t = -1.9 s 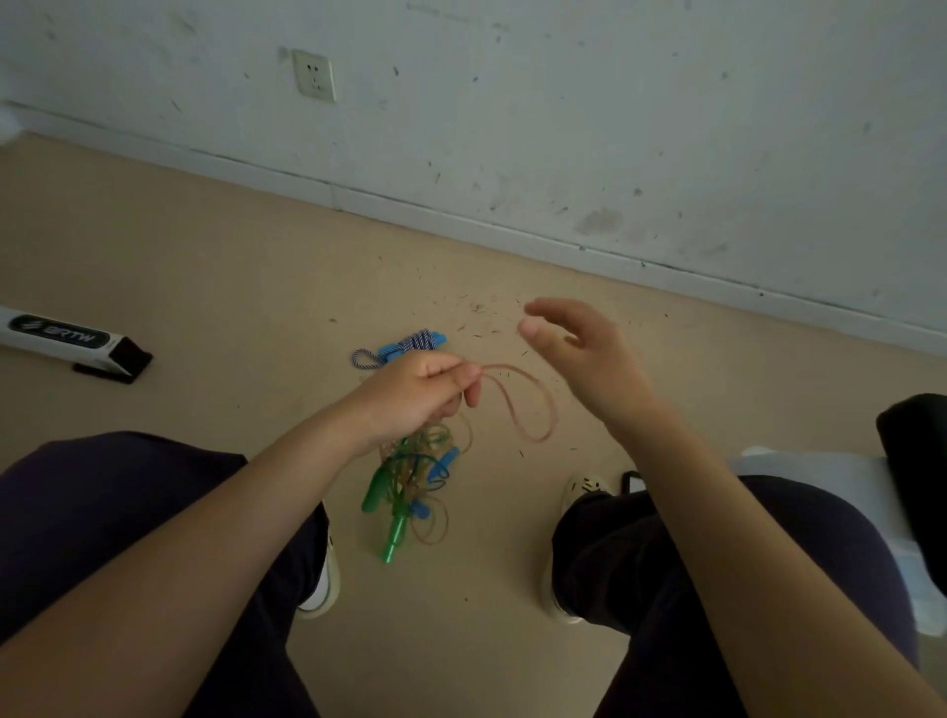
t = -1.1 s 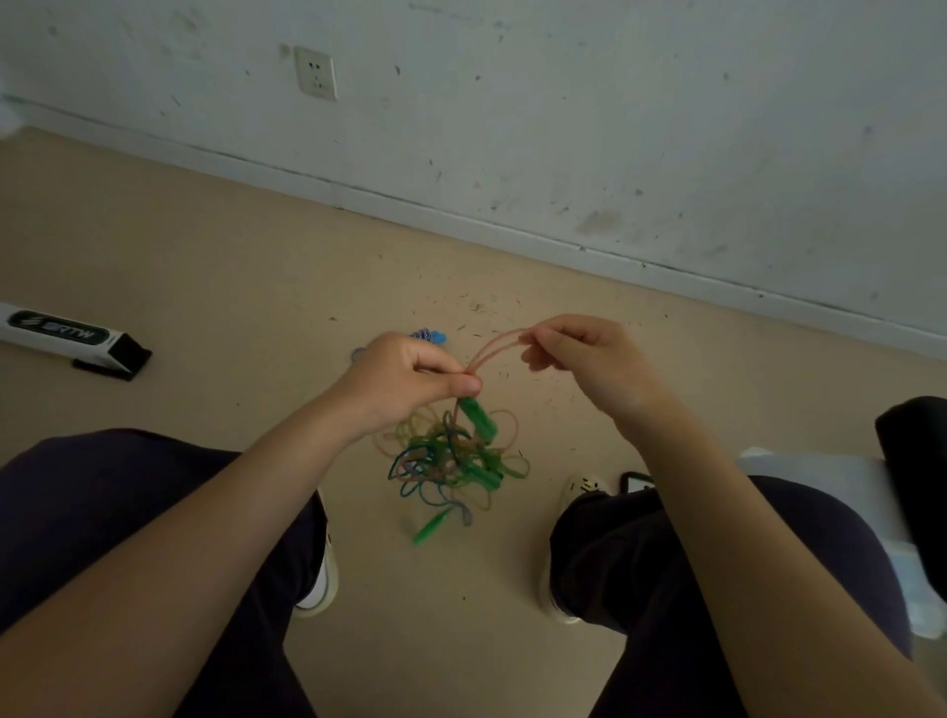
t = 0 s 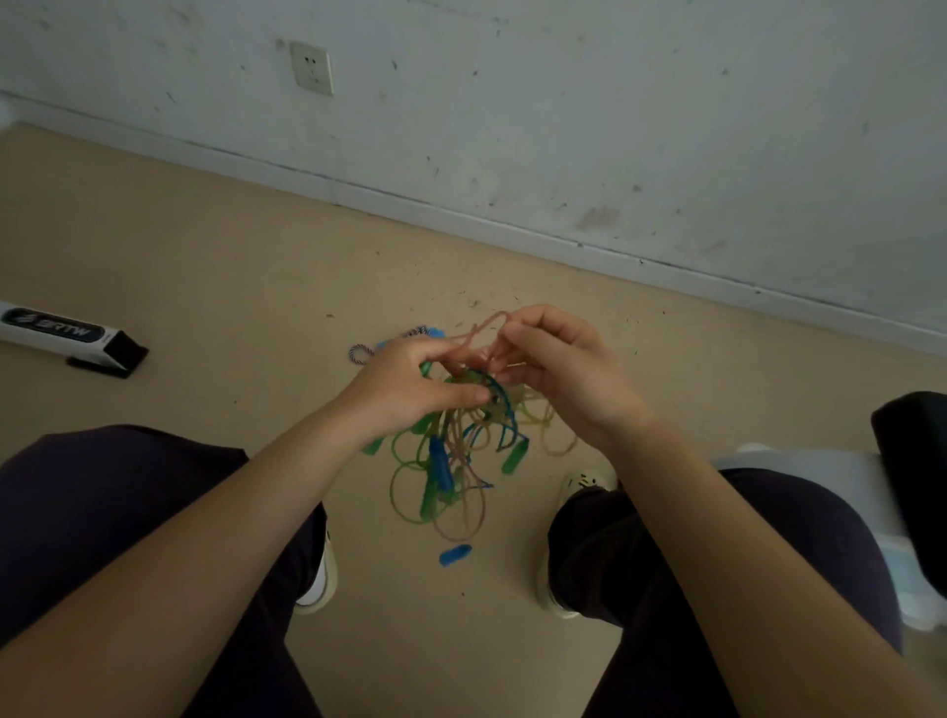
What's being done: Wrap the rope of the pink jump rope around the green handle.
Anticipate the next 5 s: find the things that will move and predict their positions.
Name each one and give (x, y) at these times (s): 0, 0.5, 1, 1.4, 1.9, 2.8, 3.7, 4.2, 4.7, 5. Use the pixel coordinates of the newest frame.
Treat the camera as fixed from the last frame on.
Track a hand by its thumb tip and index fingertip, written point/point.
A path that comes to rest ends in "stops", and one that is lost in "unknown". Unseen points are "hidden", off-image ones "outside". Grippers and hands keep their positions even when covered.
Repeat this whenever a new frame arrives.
tangled bunch of jump ropes: (456, 432) (459, 445) (465, 424) (457, 408) (465, 405) (434, 438) (441, 421) (437, 424) (405, 381) (426, 411)
left hand: (493, 393)/(488, 359) (502, 412)/(490, 379) (473, 360)/(462, 381) (452, 325)/(459, 353) (455, 347)/(451, 360) (469, 357)/(454, 371) (448, 350)/(438, 350) (470, 364)/(451, 351) (395, 319)/(397, 323) (456, 360)/(448, 358)
right hand: (508, 333)/(502, 338) (533, 316)/(526, 326) (561, 300)/(550, 311) (496, 351)/(500, 345) (534, 323)/(535, 326) (534, 308)/(556, 322) (533, 326)/(534, 335) (472, 363)/(489, 368) (620, 294)/(610, 301) (509, 348)/(510, 332)

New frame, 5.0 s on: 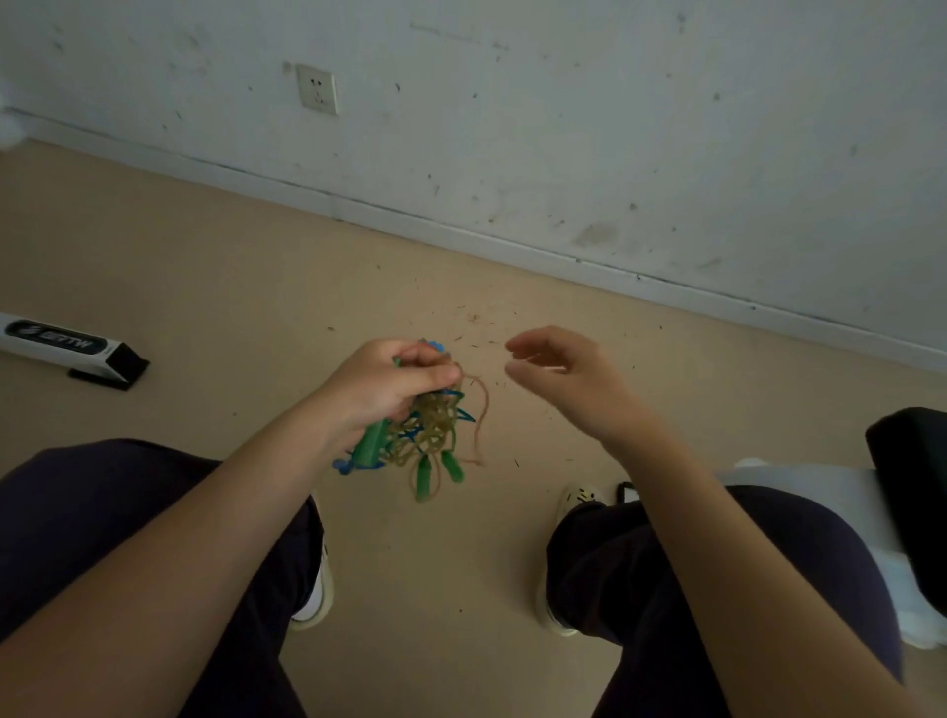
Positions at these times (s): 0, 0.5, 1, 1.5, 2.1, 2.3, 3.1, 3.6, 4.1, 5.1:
tangled bunch of jump ropes: (425, 425) (467, 446) (408, 421) (435, 421) (438, 451) (445, 448) (436, 440) (463, 445) (450, 425) (455, 425)
left hand: (455, 375)/(446, 372) (471, 376)/(454, 380) (432, 343)/(434, 366) (378, 327)/(390, 348) (448, 362)/(451, 376) (441, 361)/(444, 373) (428, 355)/(429, 370) (445, 367)/(445, 372) (409, 332)/(417, 356) (442, 367)/(439, 383)
right hand: (507, 363)/(508, 347) (469, 395)/(484, 396) (520, 369)/(518, 364) (496, 367)/(515, 392) (470, 423)/(488, 416) (485, 398)/(498, 400) (512, 393)/(511, 405) (479, 396)/(489, 411) (498, 380)/(519, 394) (551, 328)/(558, 339)

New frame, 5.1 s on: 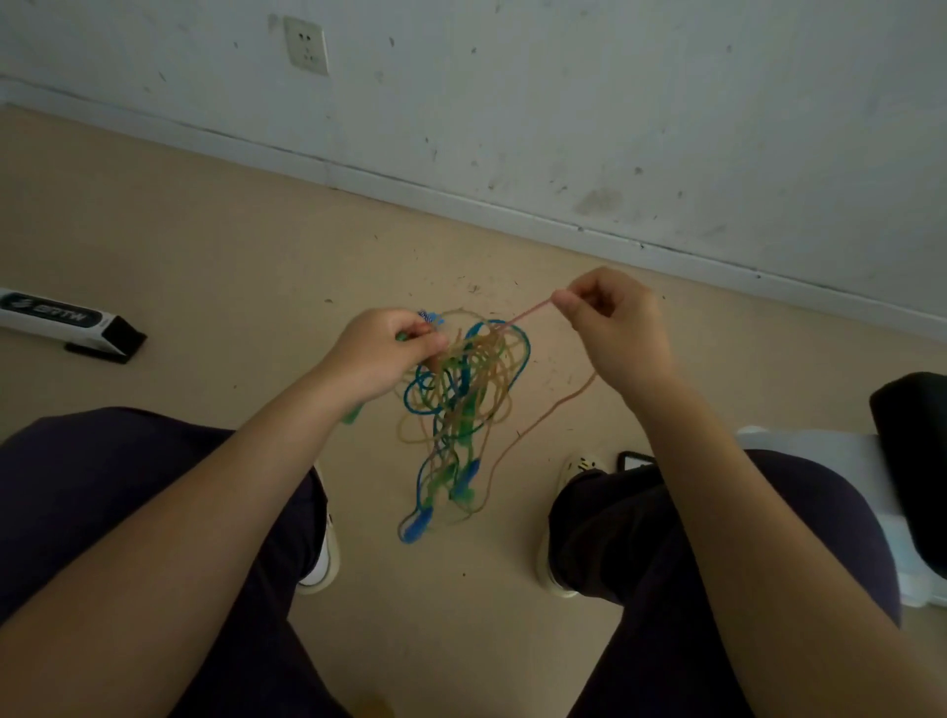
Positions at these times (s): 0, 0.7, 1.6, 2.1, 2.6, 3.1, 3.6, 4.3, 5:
tangled bunch of jump ropes: (459, 392) (452, 417) (450, 403) (452, 411) (459, 416) (453, 415) (464, 395) (434, 372) (455, 395)
left hand: (444, 333)/(441, 350) (453, 361)/(444, 346) (468, 350)/(446, 357) (454, 346)/(444, 358) (431, 326)/(432, 346) (467, 347)/(433, 384) (482, 357)/(462, 354) (442, 316)/(434, 336) (473, 375)/(449, 361)
right hand: (556, 292)/(563, 303) (485, 373)/(496, 374) (488, 369)/(506, 362) (529, 339)/(524, 341) (507, 366)/(510, 378) (482, 363)/(490, 372) (506, 324)/(498, 330) (532, 326)/(528, 331) (504, 362)/(518, 364)

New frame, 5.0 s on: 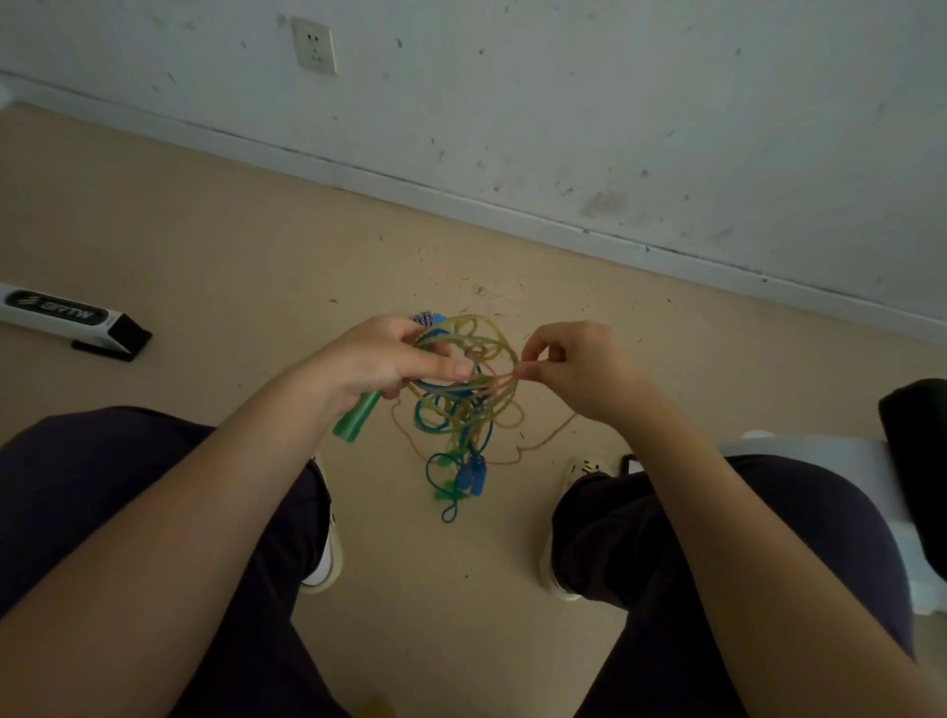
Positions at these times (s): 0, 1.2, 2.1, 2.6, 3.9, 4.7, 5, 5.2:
tangled bunch of jump ropes: (462, 397) (455, 398) (467, 385) (456, 421) (453, 389) (442, 418) (449, 417) (466, 423)
left hand: (480, 377)/(455, 363) (445, 340)/(437, 338) (442, 335)/(428, 329) (493, 378)/(488, 366) (429, 323)/(415, 329) (471, 376)/(448, 373) (483, 368)/(454, 376) (483, 368)/(465, 378)
right hand: (511, 364)/(524, 367) (529, 331)/(537, 341) (525, 340)/(537, 346) (496, 357)/(497, 354) (515, 342)/(523, 350) (537, 335)/(534, 340) (504, 361)/(496, 357) (484, 388)/(493, 380)

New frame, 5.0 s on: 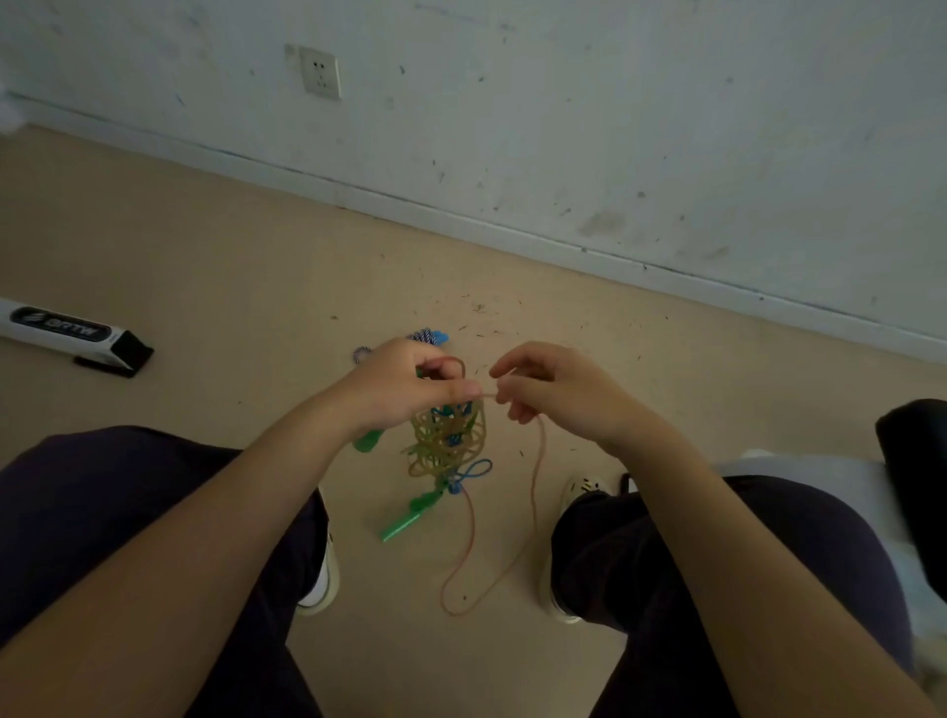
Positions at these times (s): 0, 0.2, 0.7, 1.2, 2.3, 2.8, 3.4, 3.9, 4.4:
tangled bunch of jump ropes: (447, 437) (464, 444) (478, 410) (468, 447) (463, 428) (469, 425) (467, 427) (437, 429) (456, 427)
left hand: (481, 388)/(453, 396) (482, 388)/(463, 398) (473, 369)/(468, 363) (474, 429)/(468, 415) (457, 355)/(458, 364) (479, 375)/(473, 375) (472, 383)/(466, 375) (448, 393)/(430, 393) (473, 359)/(467, 366)
right hand: (502, 382)/(494, 377) (482, 408)/(491, 400) (516, 361)/(520, 361) (516, 355)/(518, 351) (495, 389)/(508, 383) (501, 374)/(507, 376) (502, 370)/(499, 374) (622, 296)/(612, 299) (481, 390)/(499, 379)

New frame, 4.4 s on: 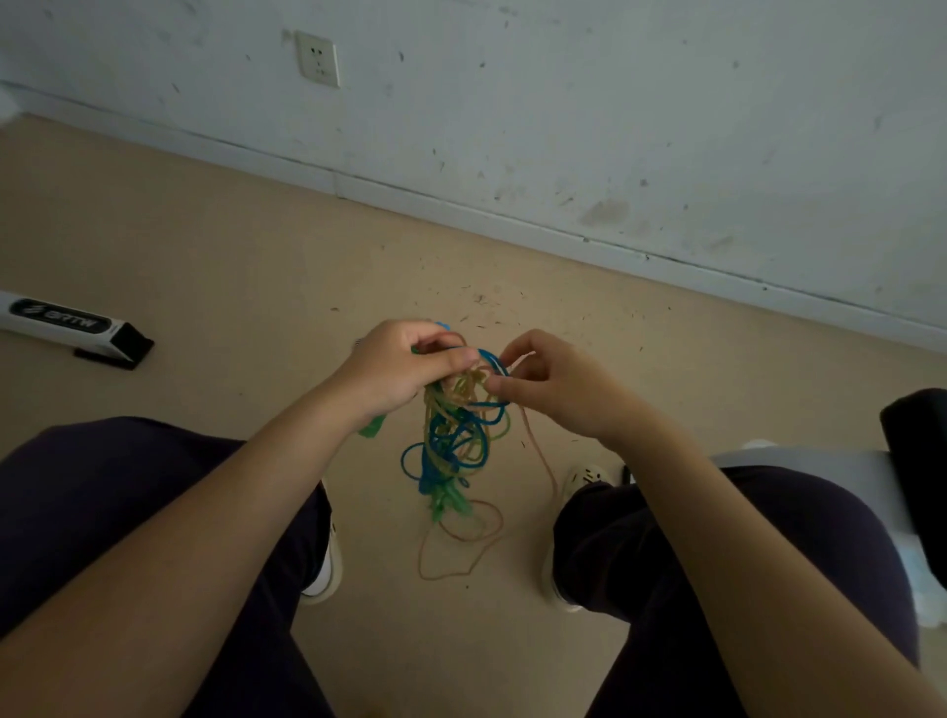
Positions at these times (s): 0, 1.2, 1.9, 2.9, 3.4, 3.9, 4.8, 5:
tangled bunch of jump ropes: (459, 417) (458, 427) (466, 423) (473, 418) (471, 411) (480, 403) (467, 405) (469, 397)
left hand: (475, 349)/(469, 356) (478, 360)/(455, 372) (475, 385)/(467, 369) (488, 397)/(474, 381) (470, 373)/(458, 387) (489, 397)/(484, 357) (480, 371)/(472, 351) (456, 352)/(447, 357)
right hand: (484, 380)/(501, 369) (476, 391)/(501, 369) (493, 363)/(497, 364) (520, 341)/(518, 339) (517, 349)/(520, 353) (510, 352)/(517, 354) (495, 365)/(499, 370) (506, 357)/(508, 360)

